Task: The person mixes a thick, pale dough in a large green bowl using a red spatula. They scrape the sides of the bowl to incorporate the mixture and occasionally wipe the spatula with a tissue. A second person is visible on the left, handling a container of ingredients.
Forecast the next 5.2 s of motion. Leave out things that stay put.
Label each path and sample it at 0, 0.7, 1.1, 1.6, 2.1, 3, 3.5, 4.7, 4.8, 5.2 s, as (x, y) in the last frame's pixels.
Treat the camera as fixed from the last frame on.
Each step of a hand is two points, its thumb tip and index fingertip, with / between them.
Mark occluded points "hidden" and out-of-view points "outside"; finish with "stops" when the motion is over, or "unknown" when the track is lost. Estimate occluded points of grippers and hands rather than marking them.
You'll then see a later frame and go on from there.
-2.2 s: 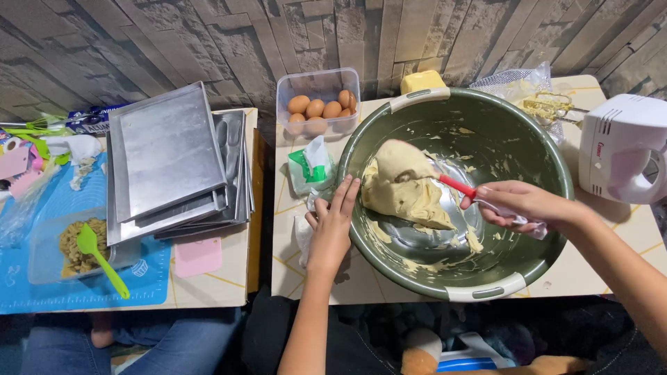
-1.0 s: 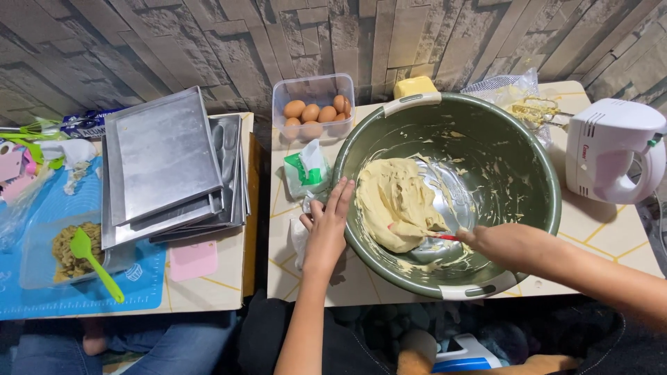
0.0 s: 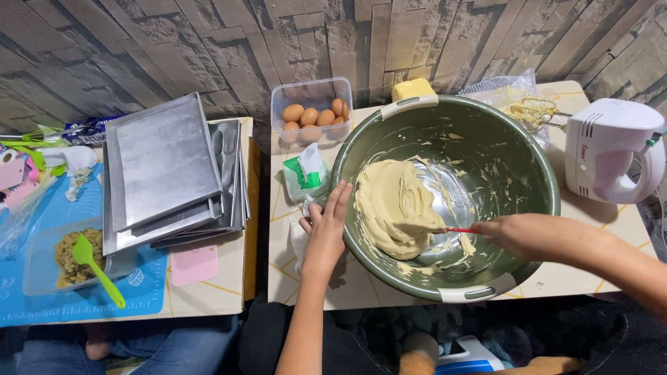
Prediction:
red spatula: (450, 230) (454, 173) (422, 170) (416, 224) (487, 175) (421, 174) (412, 223) (422, 180) (408, 183) (426, 219)
crumpled white tissue: hidden (524, 194) (516, 214) (505, 241) hidden hidden (497, 236) hidden hidden (515, 231)
right hand: (502, 237)/(471, 230) (473, 180)/(465, 174) (438, 174)/(432, 168) (461, 243)/(434, 227) (520, 184)/(503, 172) (435, 175)/(429, 174) (452, 240)/(426, 224) (438, 182)/(432, 182) (432, 195)/(420, 185) (468, 236)/(439, 222)

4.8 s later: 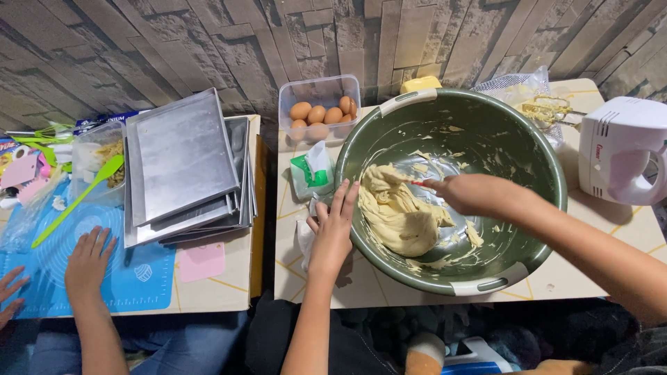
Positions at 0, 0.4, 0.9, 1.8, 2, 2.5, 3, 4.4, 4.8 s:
red spatula: (417, 182) (435, 219) (497, 243) (503, 243) (507, 243) (503, 248) (502, 246) (492, 216) (430, 215)
large green bowl: (450, 191) (450, 190) (450, 190) (475, 194) (475, 194) (475, 194) (467, 181) (457, 187) (452, 187)
left hand: (335, 233)/(355, 183) (335, 232)/(355, 183) (325, 226)/(357, 183) (414, 327)/(459, 294) (445, 305)/(489, 262) (427, 244)/(418, 216) (392, 224)/(385, 200) (375, 228)/(367, 214) (367, 229)/(361, 216)
right hand: (442, 195)/(429, 184) (478, 237)/(448, 222) (548, 290)/(527, 254) (543, 279)/(520, 248) (550, 279)/(523, 247) (552, 280)/(520, 251) (552, 280)/(517, 250) (532, 237)/(501, 215) (456, 219)/(435, 213)

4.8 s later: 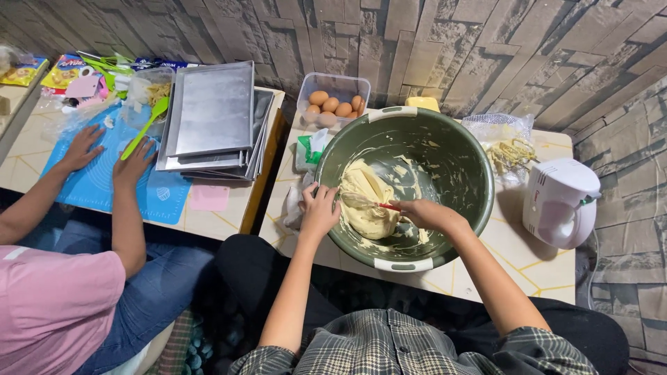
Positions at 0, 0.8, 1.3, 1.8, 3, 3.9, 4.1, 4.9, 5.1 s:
red spatula: (384, 205) (422, 168) (393, 210) (433, 175) (418, 217) (395, 248) (399, 250) (407, 253) (407, 253)
crumpled white tissue: hidden hidden hidden hidden hidden (409, 279) (417, 273) (433, 258) (434, 255)
smooth white tissue: (319, 140) (319, 140) (319, 140) (319, 140) (319, 140) (319, 140) (313, 143) (342, 122) (369, 162)
left hand: (337, 204)/(336, 193) (344, 202)/(344, 193) (344, 202)/(344, 194) (344, 202)/(344, 193) (345, 201)/(346, 195) (320, 169)/(319, 153) (313, 165)/(311, 152) (328, 133)/(323, 123) (364, 167)/(364, 153)
right hand: (400, 212)/(389, 205) (443, 177)/(436, 171) (405, 224)/(402, 216) (449, 194)/(454, 191) (429, 228)/(434, 216) (406, 282)/(395, 264) (412, 276)/(406, 260) (469, 232)/(430, 215) (470, 229)/(433, 211)

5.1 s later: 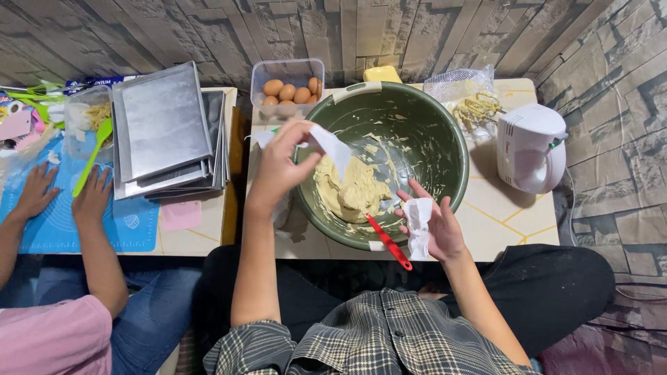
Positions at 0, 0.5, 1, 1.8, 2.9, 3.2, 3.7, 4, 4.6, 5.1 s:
red spatula: (381, 233) (381, 233) (381, 233) (409, 216) (378, 195) (378, 196) (369, 195) (376, 203) (387, 199) (383, 200)
crumpled white tissue: (418, 227) (417, 205) hidden hidden hidden hidden hidden hidden hidden hidden
smooth white tissue: (331, 148) (393, 195) (387, 224) (399, 211) (389, 200) (388, 198) (388, 202) (403, 198) stops
left hand: (326, 155)/(322, 139) (377, 201)/(398, 188) (370, 220)/(380, 212) (390, 215)/(402, 187) (260, 225)/(246, 207) (277, 232)/(267, 218) (296, 224)/(287, 210) (290, 227)/(280, 212) (293, 225)/(283, 210) (303, 223)/(293, 205)
right hand: (447, 195)/(409, 182) (411, 211)/(416, 170) (425, 228)/(412, 226) (395, 191)/(396, 163) (405, 197)/(403, 193) (395, 196)/(405, 192) (393, 195)/(380, 185) (410, 194)/(394, 194) (405, 203)/(416, 198) (398, 197)/(415, 205)

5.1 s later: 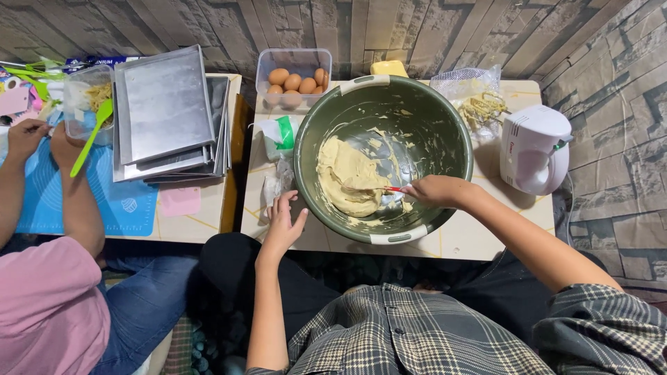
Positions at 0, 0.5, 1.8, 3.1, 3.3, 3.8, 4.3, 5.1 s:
red spatula: (393, 189) (389, 186) (396, 176) (373, 194) (384, 169) (370, 195) (359, 191) (379, 201)
smooth white tissue: (410, 191) (409, 193) (415, 177) (423, 188) (401, 166) (383, 192) (386, 194) (391, 197)
left hand: (305, 212)/(297, 194) (302, 214)/(293, 197) (331, 223)/(312, 194) (350, 227)/(338, 203) (351, 227)/(338, 203) (352, 229)/(337, 206) (353, 229)/(336, 226) (354, 230)/(337, 225)
right hand: (402, 191)/(418, 199) (403, 179)/(411, 190) (417, 178)/(426, 179) (387, 198)/(385, 198) (408, 171)/(411, 171) (386, 198)/(392, 198) (375, 194)/(371, 194) (399, 203)/(403, 202)

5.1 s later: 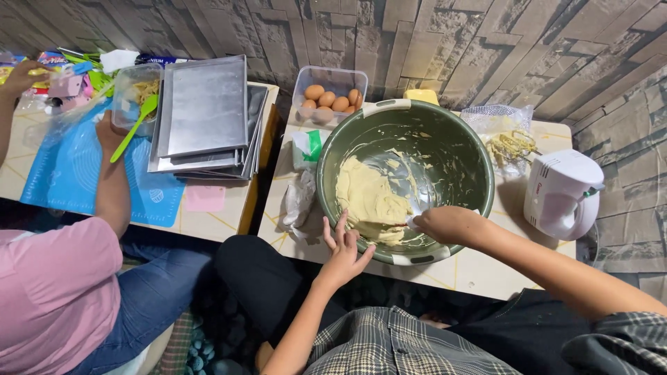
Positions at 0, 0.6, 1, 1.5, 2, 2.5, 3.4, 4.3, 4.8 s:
red spatula: (400, 224) (407, 176) (403, 221) (394, 226) (390, 221) (383, 205) (415, 179) (414, 199) (404, 210)
large green bowl: (404, 182) (404, 182) (405, 183) (406, 182) (404, 181) (404, 182) (403, 183) (410, 194) (413, 197)
smooth white tissue: (413, 222) (413, 222) (413, 222) (447, 221) hidden hidden hidden hidden (414, 207)
left hand: (374, 249)/(358, 243) (372, 249)/(357, 244) (373, 249)/(358, 243) (372, 249)/(357, 244) (371, 249)/(356, 245) (371, 249)/(356, 244) (372, 250)/(357, 244) (357, 241)/(347, 241) (373, 244)/(337, 231)
right hand: (420, 228)/(424, 228) (436, 176)/(429, 180) (421, 230)/(420, 233) (404, 235)/(405, 235) (401, 234)/(399, 228) (396, 214)/(399, 215) (423, 186)/(430, 189) (429, 202)/(433, 207) (421, 220)/(424, 224)

